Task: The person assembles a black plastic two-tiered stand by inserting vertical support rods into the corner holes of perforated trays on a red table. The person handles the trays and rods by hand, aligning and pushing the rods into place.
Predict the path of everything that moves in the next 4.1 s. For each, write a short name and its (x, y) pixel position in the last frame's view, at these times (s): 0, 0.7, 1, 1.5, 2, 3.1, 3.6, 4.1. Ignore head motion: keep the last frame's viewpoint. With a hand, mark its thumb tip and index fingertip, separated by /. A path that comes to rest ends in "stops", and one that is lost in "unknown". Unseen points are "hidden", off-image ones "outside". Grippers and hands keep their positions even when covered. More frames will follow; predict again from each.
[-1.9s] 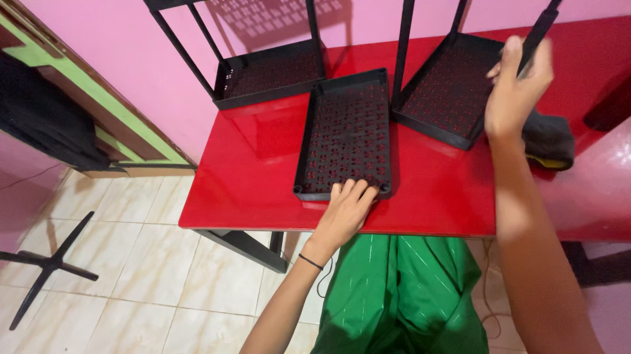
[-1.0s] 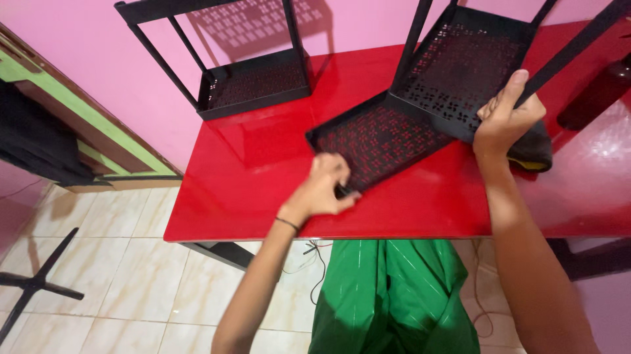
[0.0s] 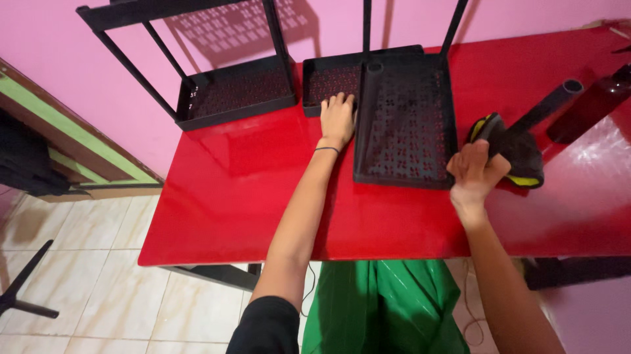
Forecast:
black perforated tray without rods: (340, 83) (358, 78) stops
black perforated tray with upright rods: (405, 122) (385, 154) (364, 159) (359, 156) (363, 156) (360, 151) (365, 158) (362, 157)
black plastic support rod: (525, 123) (502, 158) (451, 147) (448, 144) (452, 149) (450, 140) (451, 148) (449, 143)
black plastic support rod: (367, 118) (346, 164) (312, 162) stops
left hand: (353, 111)/(352, 99) (315, 111)/(314, 82) (302, 163)/(295, 144) (401, 214)/(395, 209) (418, 214)/(414, 201) (420, 210)/(410, 195) (424, 216)/(413, 205) (418, 210)/(414, 200)
right hand: (484, 142)/(475, 170) (466, 172)/(457, 197) (427, 164)/(423, 189) (419, 164)/(420, 176) (418, 159)/(426, 190) (418, 162)/(421, 184) (416, 164)/(428, 193) (414, 157)/(421, 188)

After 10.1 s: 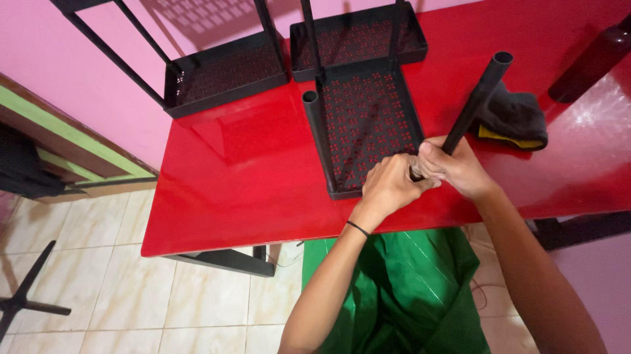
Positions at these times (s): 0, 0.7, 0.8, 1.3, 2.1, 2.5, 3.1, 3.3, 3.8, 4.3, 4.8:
right hand: (424, 143)/(440, 163) (420, 139)/(440, 163) (424, 138)/(435, 161) (425, 133)/(435, 160) (417, 142)/(432, 169) (428, 140)/(430, 153) (428, 141)/(429, 155) (421, 137)/(431, 161) (424, 137)/(429, 161) (423, 134)/(431, 161) (431, 136)/(427, 151)

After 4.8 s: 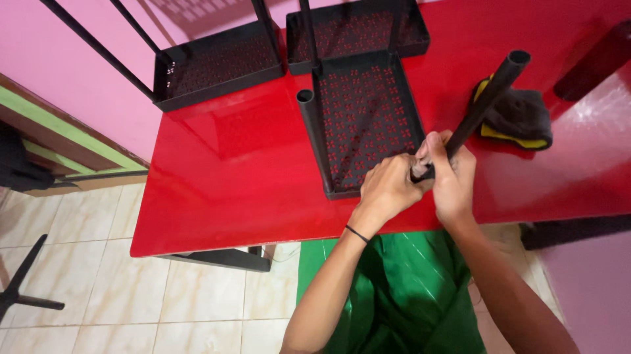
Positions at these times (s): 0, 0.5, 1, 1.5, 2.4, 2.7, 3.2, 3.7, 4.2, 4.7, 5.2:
black perforated tray with upright rods: (368, 122) (369, 127) (369, 125) (369, 125) (370, 129) (368, 126) (372, 120) (373, 118) (375, 116) (365, 128) (373, 135)
black plastic support rod: (477, 110) (472, 111) (476, 109) (498, 122) (509, 111) (435, 67) (450, 52) (402, 31) hidden hidden hidden
black plastic support rod: (317, 141) (317, 141) (317, 141) (317, 141) (317, 141) (317, 141) (317, 141) (317, 141) (317, 141) (317, 141) (326, 149)
left hand: (433, 184)/(414, 176) (435, 188)/(416, 176) (432, 184)/(416, 176) (433, 188)/(416, 178) (434, 190)/(419, 177) (437, 191)/(417, 176) (401, 162)/(379, 137) (400, 160)/(380, 140) (401, 160)/(381, 143) (340, 214)/(326, 207) (334, 203)/(325, 184)
right hand: (436, 142)/(431, 157) (426, 140)/(440, 169) (430, 139)/(434, 168) (435, 147)/(449, 172) (465, 149)/(442, 160) (441, 106)/(423, 120) (475, 77)/(461, 82) (429, 38)/(425, 29) (412, 33)/(402, 25) (400, 116)/(399, 104) (324, 174)/(323, 182)

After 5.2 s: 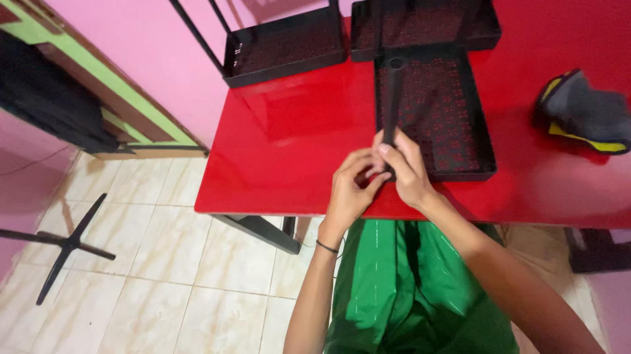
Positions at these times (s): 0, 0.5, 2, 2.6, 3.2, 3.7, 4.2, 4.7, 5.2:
left hand: (384, 176)/(378, 157) (388, 178)/(385, 165) (386, 182)/(382, 167) (387, 183)/(383, 168) (387, 185)/(384, 169) (385, 184)/(382, 171) (386, 183)/(381, 168) stops
right hand: (381, 145)/(379, 152) (371, 137)/(389, 160) (373, 150)/(373, 158) (364, 153)/(388, 168) (367, 145)/(388, 168) (373, 138)/(379, 162) (378, 148)/(377, 155) (369, 139)/(385, 164) (381, 137)/(382, 150)

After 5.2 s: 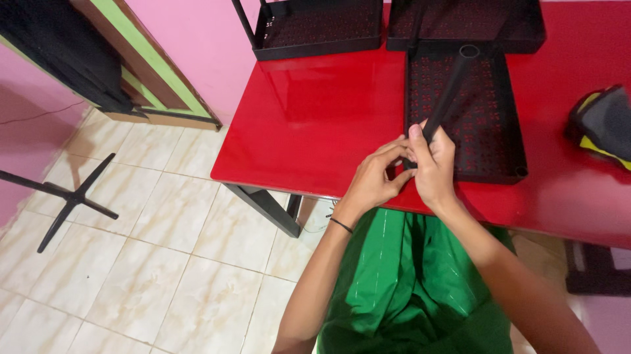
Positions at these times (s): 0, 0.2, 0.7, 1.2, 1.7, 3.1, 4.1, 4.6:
right hand: (416, 125)/(414, 139) (407, 121)/(410, 149) (418, 134)/(413, 142) (405, 131)/(418, 156) (402, 133)/(415, 160) (404, 130)/(411, 159) (398, 137)/(418, 159) (414, 129)/(412, 142)

